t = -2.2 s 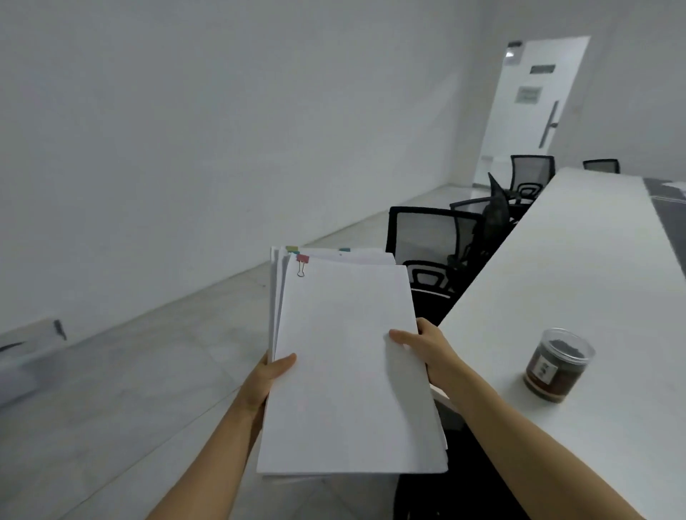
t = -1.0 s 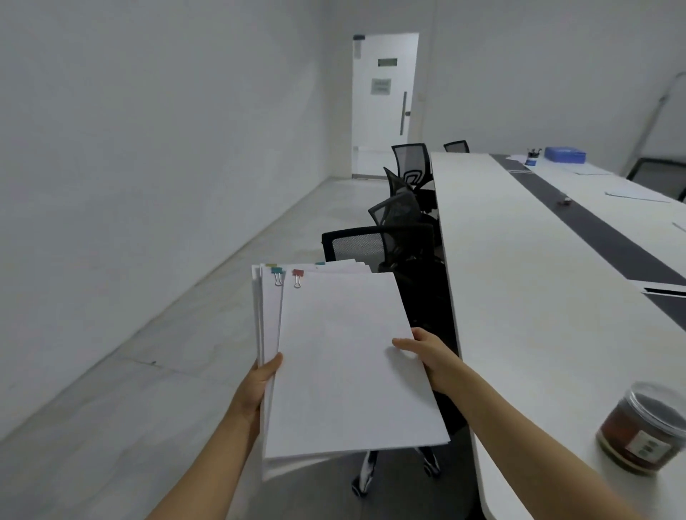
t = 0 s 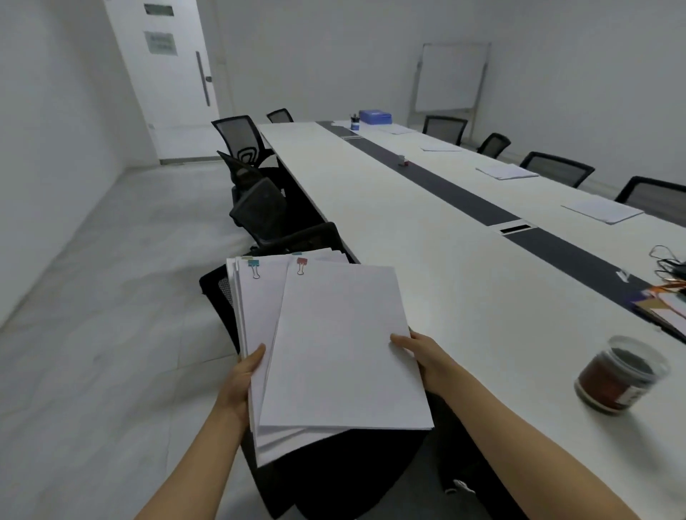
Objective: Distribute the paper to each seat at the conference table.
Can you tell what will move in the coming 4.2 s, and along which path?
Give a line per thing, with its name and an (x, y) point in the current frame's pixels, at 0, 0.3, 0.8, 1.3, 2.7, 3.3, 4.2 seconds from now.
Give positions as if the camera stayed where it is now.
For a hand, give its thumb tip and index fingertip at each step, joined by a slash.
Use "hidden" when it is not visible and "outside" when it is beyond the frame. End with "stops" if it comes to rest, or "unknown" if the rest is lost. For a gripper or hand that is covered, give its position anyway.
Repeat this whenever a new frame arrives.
paper packet with red clip: (343, 345) (373, 311) (448, 307) (425, 295) hidden hidden hidden
paper packet with teal clip: (259, 316) (292, 320) (323, 281) (265, 269) (160, 179) (201, 156) (321, 164)
paper packet with teal clip: hidden hidden hidden hidden hidden (196, 155) (274, 165)
paper packet with yellow clip: hidden hidden hidden hidden hidden (201, 131) (266, 126)
left hand: (266, 345)/(291, 351) (285, 328)/(303, 329) (289, 286)/(301, 297) (236, 281)/(252, 281) (149, 195)/(158, 197) (200, 170)/(206, 171) (261, 153)/(270, 163)
right hand: (388, 338)/(384, 338) (410, 322)/(416, 318) (468, 324)/(481, 333) (345, 271)/(340, 279) (210, 192)/(210, 188) (243, 170)/(242, 168) (337, 179)/(342, 178)

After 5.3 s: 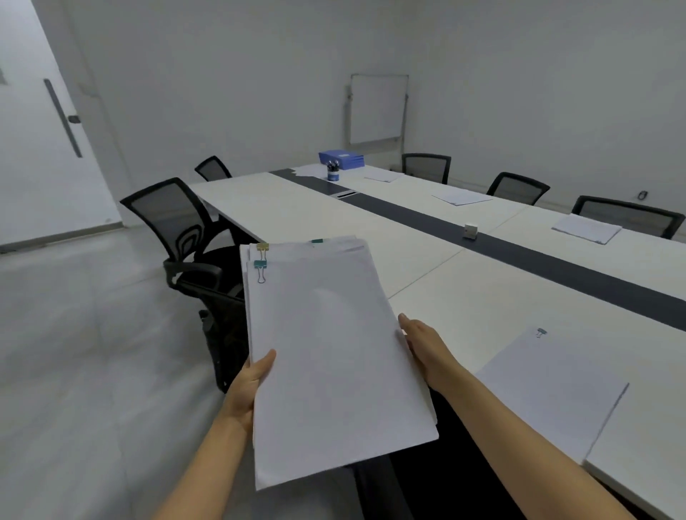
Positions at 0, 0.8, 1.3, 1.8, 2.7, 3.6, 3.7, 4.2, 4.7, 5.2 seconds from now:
paper packet with teal clip: (332, 359) (248, 358) (250, 306) (227, 275) (325, 245) (311, 246) (311, 246) (311, 246) (311, 246) hidden
paper packet with yellow clip: (264, 254) (169, 265) (180, 267) (171, 249) (244, 250) (194, 248) (187, 248) (171, 253) (177, 243) (246, 215)
printed document with teal clip: hidden hidden hidden hidden hidden hidden hidden (90, 206) (113, 197) (164, 199)
left hand: (289, 351)/(296, 350) (169, 355)/(193, 351) (193, 289)/(211, 292) (178, 258)/(192, 263) (202, 222)/(212, 224) (135, 219)/(151, 226) (127, 223)/(140, 228) (100, 230)/(110, 229) (118, 215)/(128, 216) (142, 198)/(152, 201)
right hand: (397, 315)/(391, 333) (283, 318)/(282, 319) (282, 276)/(281, 276) (261, 266)/(263, 264) (320, 247)/(328, 249) (184, 213)/(194, 215) (175, 215)/(183, 214) (155, 218)/(156, 214) (173, 211)/(172, 208) (231, 195)/(237, 196)

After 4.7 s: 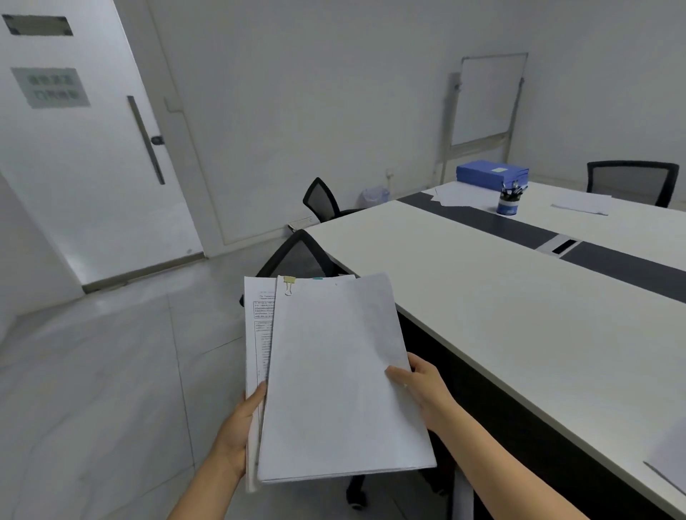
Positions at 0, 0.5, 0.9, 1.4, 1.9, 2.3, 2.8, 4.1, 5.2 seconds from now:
paper packet with yellow clip: (341, 375) (420, 287) (461, 309) stops
printed document with teal clip: (258, 338) (327, 307) (326, 292) (292, 265) (218, 257) (221, 229) (237, 215) (325, 190) (398, 220)
left hand: (271, 384)/(290, 383) (294, 307)/(306, 308) (295, 292)/(306, 289) (255, 265)/(267, 264) (178, 254)/(187, 250) (181, 235)/(192, 233) (205, 225)/(207, 217) (293, 177)/(297, 175) (345, 174)/(347, 173)
right hand: (387, 372)/(381, 360) (448, 289)/(451, 288) (449, 307)/(457, 314) (344, 250)/(335, 260) (245, 248)/(245, 239) (243, 223)/(246, 218) (251, 209)/(252, 203) (318, 189)/(322, 183) (366, 198)/(372, 205)

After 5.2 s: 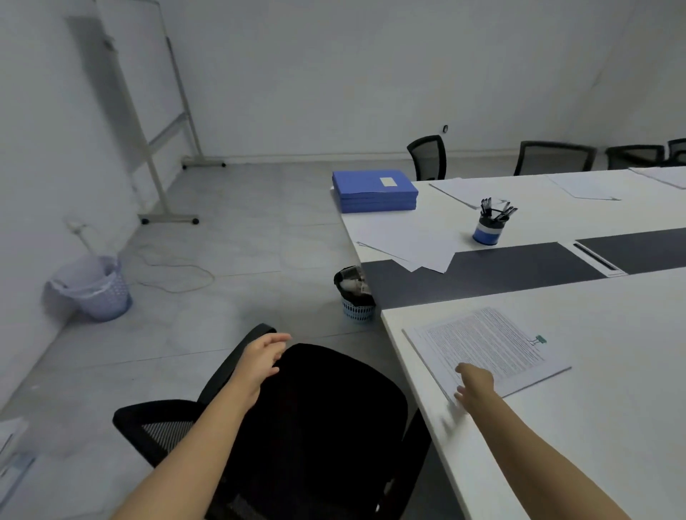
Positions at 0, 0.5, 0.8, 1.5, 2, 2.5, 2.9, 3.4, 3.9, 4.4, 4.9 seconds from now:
printed document with teal clip: (488, 352) (472, 351) stops
stack of loose white sheets: (407, 240) (407, 240) (407, 240) (407, 240) (407, 240) (407, 240) (407, 240) (400, 244) (386, 259) (386, 260) (402, 251)
left hand: (281, 343)/(293, 337) (113, 338)/(127, 331) (46, 332)/(60, 326) (117, 241)/(123, 238) (219, 195)/(223, 195) (307, 203)/(310, 205) (336, 213)/(341, 215) (366, 225)/(379, 224) (368, 222)/(376, 223) (371, 229)/(370, 231) (378, 228)/(373, 230)
right hand: (456, 371)/(463, 373) (310, 338)/(321, 340) (242, 326)/(259, 325) (238, 270)/(249, 274) (285, 235)/(298, 241) (350, 248)/(353, 250) (371, 249)/(381, 252) (362, 255)/(368, 258) (363, 268)/(367, 269) (372, 263)/(369, 267) (374, 250)/(384, 249)

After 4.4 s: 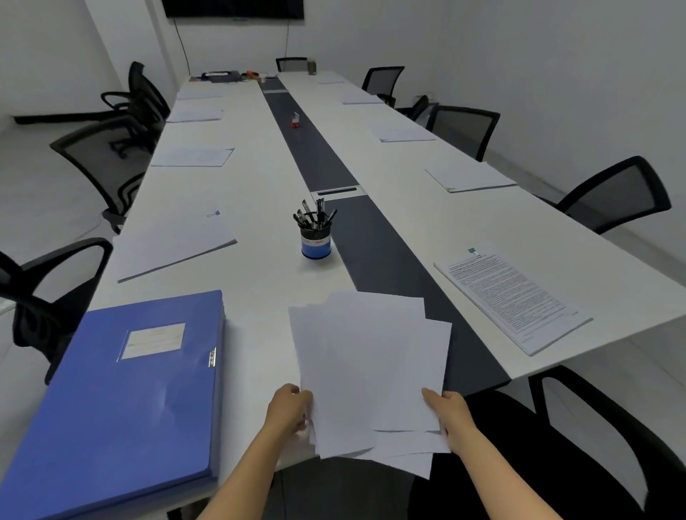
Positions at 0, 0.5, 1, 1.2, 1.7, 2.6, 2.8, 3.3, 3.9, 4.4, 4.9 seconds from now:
stack of loose white sheets: (370, 375) (382, 341) (350, 312) (337, 316) (268, 313) (268, 345) (239, 351) (70, 411) outside outside outside
single white sheet: hidden hidden hidden (353, 292) (413, 293) (422, 332) (422, 332) (422, 332) hidden hidden hidden
left hand: (306, 395)/(305, 398) (327, 375)/(321, 387) (320, 360)/(320, 340) (313, 364)/(308, 340) (252, 357)/(253, 339) (238, 387)/(240, 373) (211, 404)/(212, 393) outside outside outside outside
right hand: (420, 391)/(424, 398) (439, 375)/(431, 358) (425, 328)/(426, 316) (422, 324)/(429, 329) (463, 341)/(456, 336) (359, 303)/(360, 302) (319, 326)/(327, 312) (150, 385)/(152, 362) outside outside outside

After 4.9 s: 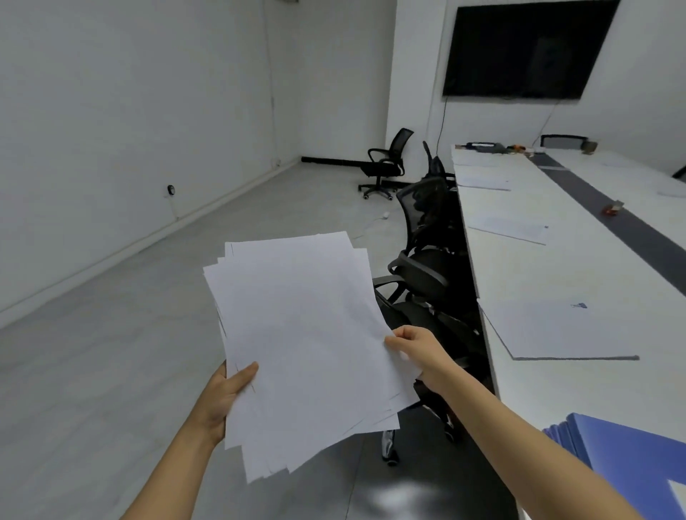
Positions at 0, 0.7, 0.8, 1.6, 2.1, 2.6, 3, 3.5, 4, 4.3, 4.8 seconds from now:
stack of loose white sheets: (309, 348) (392, 268) (384, 256) (404, 232) (355, 212) (309, 203) (307, 184) (326, 178) (347, 164) (367, 164) (416, 164)
single white sheet: hidden (421, 272) (447, 263) (519, 311) (526, 309) (526, 309) hidden hidden hidden hidden hidden
left hand: (258, 363)/(266, 350) (360, 265)/(365, 259) (373, 254)/(377, 247) (381, 233)/(384, 228) (331, 213)/(335, 207) (286, 207)/(290, 203) (288, 182)/(291, 184) (309, 178)/(313, 177) (334, 165)/(338, 162) (356, 165)/(359, 163) (403, 162)/(407, 161)
right hand: (384, 341)/(386, 346) (466, 279)/(461, 278) (486, 273)/(481, 272) (526, 305)/(540, 309) (406, 211)/(408, 215) (335, 204)/(338, 204) (333, 187)/(334, 186) (349, 179)/(350, 181) (365, 170)/(366, 171) (387, 172)/(385, 172) (441, 171)/(437, 174)

